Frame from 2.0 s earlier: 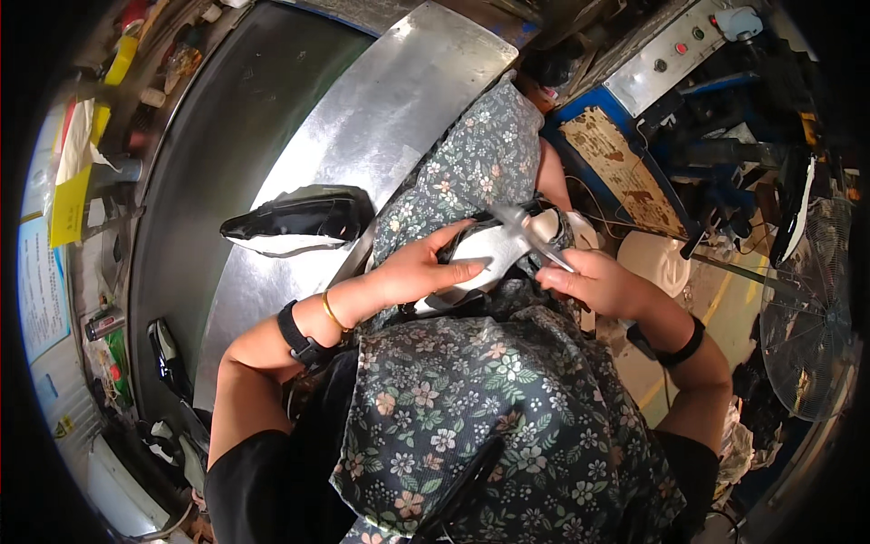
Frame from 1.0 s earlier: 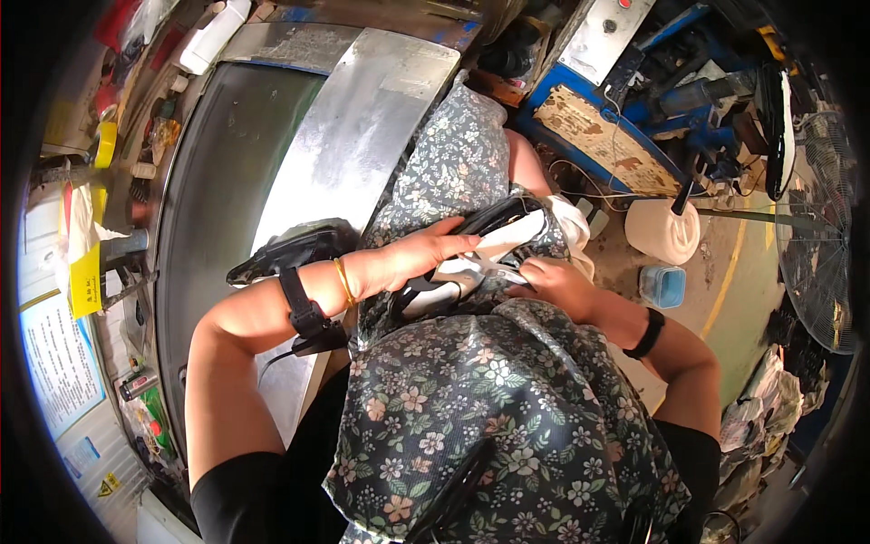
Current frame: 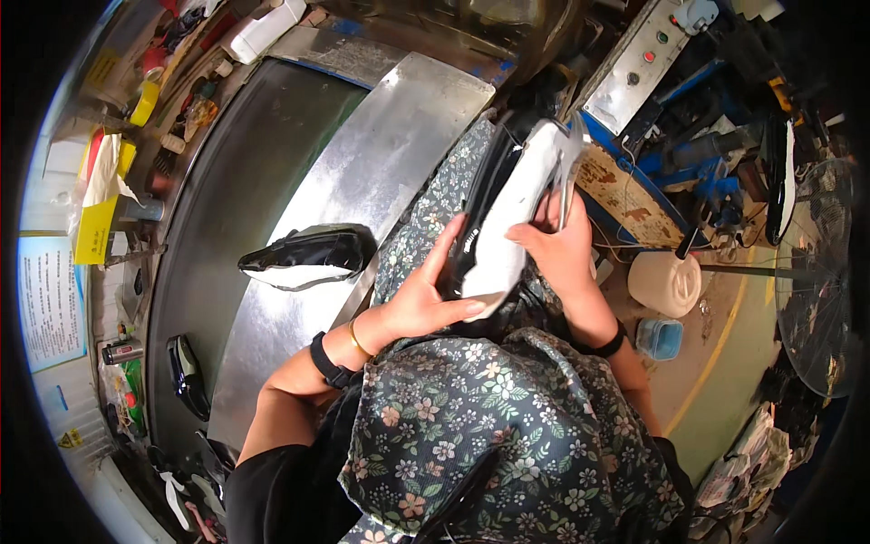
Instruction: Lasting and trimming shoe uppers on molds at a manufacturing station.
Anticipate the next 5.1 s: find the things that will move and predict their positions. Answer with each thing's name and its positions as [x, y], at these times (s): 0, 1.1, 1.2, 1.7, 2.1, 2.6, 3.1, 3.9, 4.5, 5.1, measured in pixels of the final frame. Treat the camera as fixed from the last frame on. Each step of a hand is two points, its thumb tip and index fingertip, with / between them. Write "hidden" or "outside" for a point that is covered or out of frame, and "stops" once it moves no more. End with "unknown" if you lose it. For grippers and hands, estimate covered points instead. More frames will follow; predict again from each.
metal lasting pliers: [567, 174] [507, 223] [502, 221] [495, 206] [512, 134] [400, 123] stops
black patent shoe on last with white insole: [508, 215] [472, 226] [475, 225] [476, 229] [472, 226] [480, 215] [356, 172] [366, 169] stops
black patent shoe on last with white insole: [780, 182] [780, 182] [780, 182] [780, 182] [780, 182] [780, 182] [779, 158] [469, 227] [501, 283] [515, 317]
left hand: [481, 309]/[462, 215] [470, 141]/[487, 161] [469, 143]/[484, 160] [469, 159]/[477, 151] [480, 195]/[462, 153] [478, 206]/[445, 162] [373, 150]/[341, 127] [446, 137]/[485, 156] [515, 281]/[515, 205] [491, 232]/[527, 235]
right hand: [508, 232]/[550, 220] [507, 255]/[513, 260] [501, 252]/[507, 251] [505, 237]/[515, 240] [503, 148]/[503, 157] [499, 135]/[494, 130] [763, 180]/[791, 169] [515, 171]/[504, 136] [543, 324]/[509, 173] [516, 323]/[506, 278]

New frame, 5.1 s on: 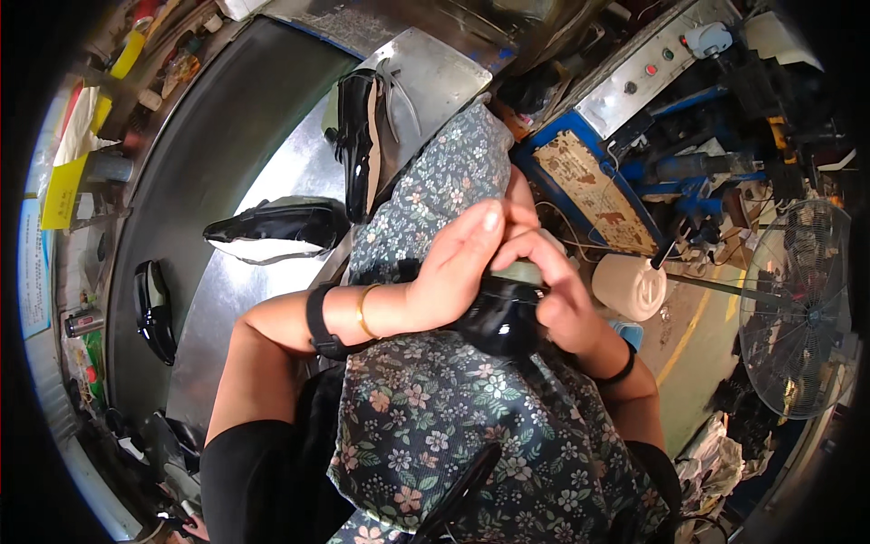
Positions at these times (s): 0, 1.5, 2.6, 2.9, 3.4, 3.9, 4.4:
black patent shoe on last with white insole: [359, 143] [525, 109] [771, 191] [771, 184] [772, 153] [766, 203] [766, 203]
black patent shoe on last with white insole: [506, 306] [459, 19] stops
black patent shoe on last with white lining: [279, 230] [279, 230] [279, 230] [279, 230] [270, 238] [294, 221] [455, 211]
left hand: [500, 218]/[529, 225] [490, 217]/[437, 127] [425, 240]/[438, 215] [417, 250]/[428, 223] [228, 271]/[226, 223] [309, 256]/[277, 254] [460, 158]/[437, 108]
right hand: [516, 312]/[504, 266] [522, 157]/[531, 110] [753, 185]/[767, 171] [733, 180]/[758, 169] [757, 155]/[769, 144] [629, 143]/[629, 134] [472, 156]/[475, 139]

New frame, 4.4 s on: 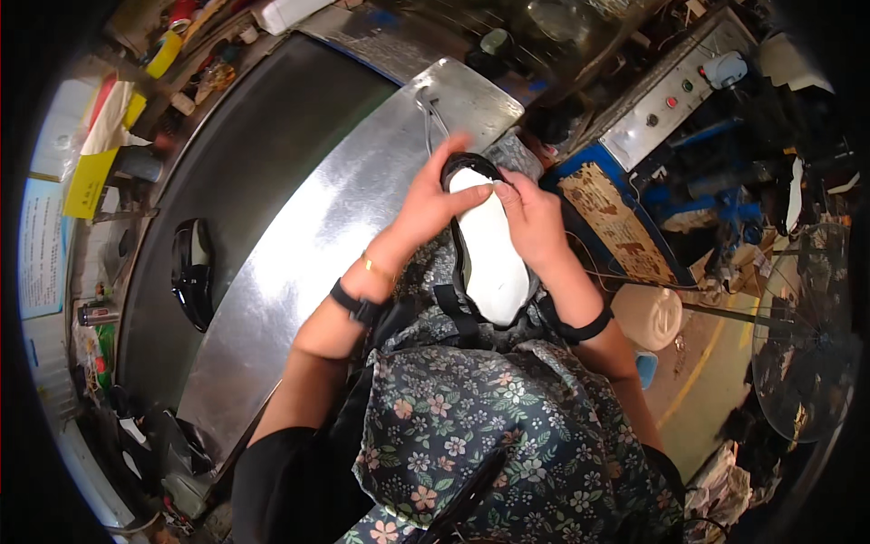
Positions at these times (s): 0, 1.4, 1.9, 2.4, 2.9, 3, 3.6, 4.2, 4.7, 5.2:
metal lasting pliers: [432, 120] [432, 120] [432, 120] [432, 120] [446, 142] [512, 161] [582, 293] [574, 296] [583, 321] [607, 293]
black patent shoe on last with white lining: [485, 242] [494, 229] [484, 229] [512, 299] [517, 292] [518, 291] [522, 290] [531, 295] [536, 303] [529, 301]
left hand: [489, 190]/[468, 140] [463, 157]/[477, 165] [463, 212]/[449, 192] [505, 285]/[512, 256] [524, 301]/[521, 280] [514, 309]/[503, 279] [525, 288]/[506, 261] [554, 291]/[551, 263] [576, 294]/[554, 290] [567, 299]/[547, 276]
right hand: [500, 188]/[503, 171] [507, 236]/[501, 213] [484, 230]/[497, 202] [502, 223]/[496, 206] [455, 158]/[460, 164] [518, 183]/[513, 194] [583, 333]/[574, 324] [573, 318]/[581, 320] [585, 344]/[592, 335] [593, 318]/[589, 330]

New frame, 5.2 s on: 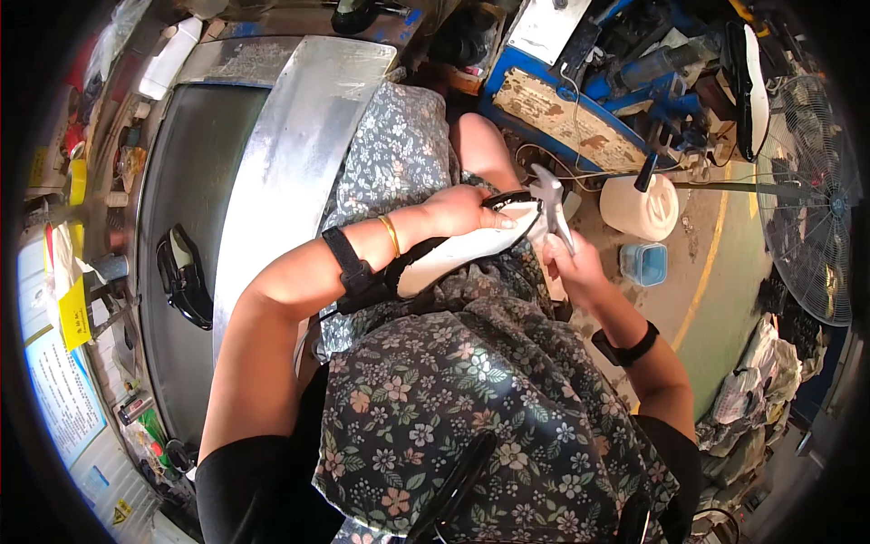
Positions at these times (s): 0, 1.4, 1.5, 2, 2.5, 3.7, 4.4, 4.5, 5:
metal lasting pliers: [555, 207] [401, 183] [402, 183] [432, 198] [419, 179] [382, 135] [310, 136] stops
black patent shoe on last with white insole: [746, 90] [746, 90] [746, 90] [746, 90] [746, 90] [746, 90] [746, 90] [746, 90] [751, 68]
black patent shoe on last with white lining: [465, 245] [384, 204] [384, 204] [392, 216] [413, 208] [405, 200] [256, 231] [247, 246] [247, 246]
left hand: [512, 227]/[490, 207] [363, 97]/[387, 106] [364, 98]/[388, 107] [379, 113]/[398, 124] [390, 110]/[404, 117] [405, 161]/[387, 112] [250, 192]/[195, 160] [267, 185]/[226, 152] [334, 168]/[313, 137]
right hand: [551, 238]/[553, 251] [448, 210]/[425, 219] [450, 209]/[428, 221] [446, 237]/[447, 244] [430, 209]/[440, 220] [410, 154]/[434, 163] [442, 99]/[435, 77] [544, 62]/[545, 43] [728, 96]/[757, 76]

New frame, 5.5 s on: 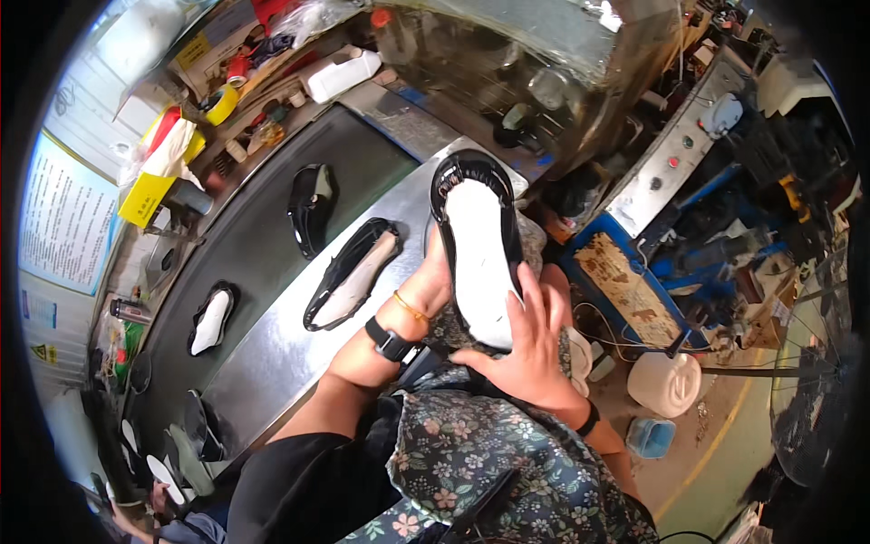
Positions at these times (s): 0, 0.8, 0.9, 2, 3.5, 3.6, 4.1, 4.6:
black patent shoe on last with white insole: [478, 248] [482, 143] [473, 130] [472, 90] stops
black patent shoe on last with white lining: [353, 275] [359, 266] [362, 265] [791, 259] [771, 217] stops
black patent shoe on green last: [311, 208] [311, 208] [311, 208] [311, 208] [344, 171] [355, 176] [457, 289] [471, 278]
left hand: [464, 198]/[502, 203] [350, 314]/[329, 277] [357, 314]/[336, 283] [446, 335]/[456, 308] [350, 198]/[348, 200] [349, 213]/[362, 212] [492, 259]/[484, 221] [504, 228]/[503, 212]
right hand: [474, 346]/[522, 276] [496, 155]/[497, 150] [464, 128]/[477, 119] [789, 258]/[799, 246] [717, 234]/[718, 223] [633, 243]/[633, 232] [497, 236]/[506, 220] [515, 211]/[517, 215]

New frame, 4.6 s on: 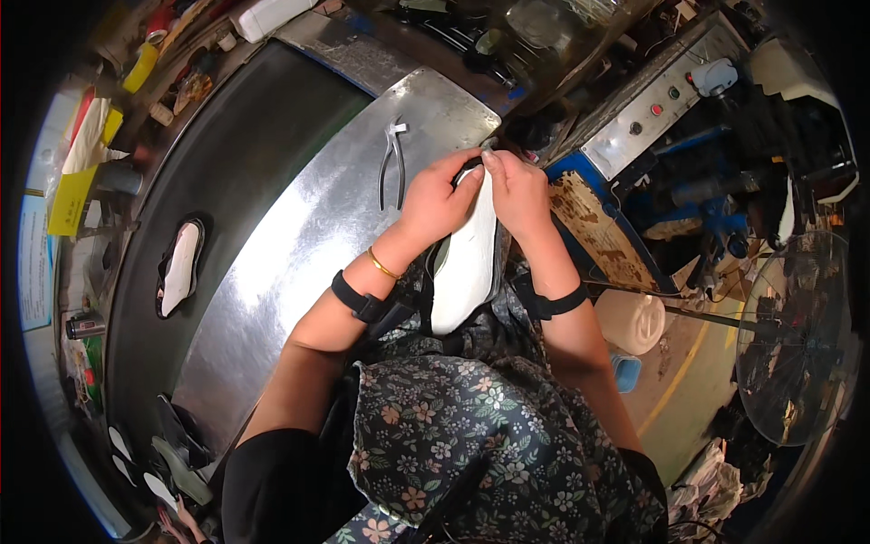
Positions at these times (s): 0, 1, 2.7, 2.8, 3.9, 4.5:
metal lasting pliers: [393, 162] [396, 148] [516, 220] [517, 220] [514, 240] [507, 221]
black patent shoe on green last: [462, 252] [425, 253] [471, 252] stops
left hand: [483, 176]/[480, 155] [395, 183]/[385, 167] [475, 178]/[486, 164] [476, 180]/[487, 166] [478, 190]/[487, 168] [482, 192]/[493, 172]
right hand: [495, 155]/[495, 158] [411, 146]/[412, 147] [539, 236]/[504, 239] [547, 223]/[514, 234] [531, 252]/[501, 259] [519, 237]/[508, 263]

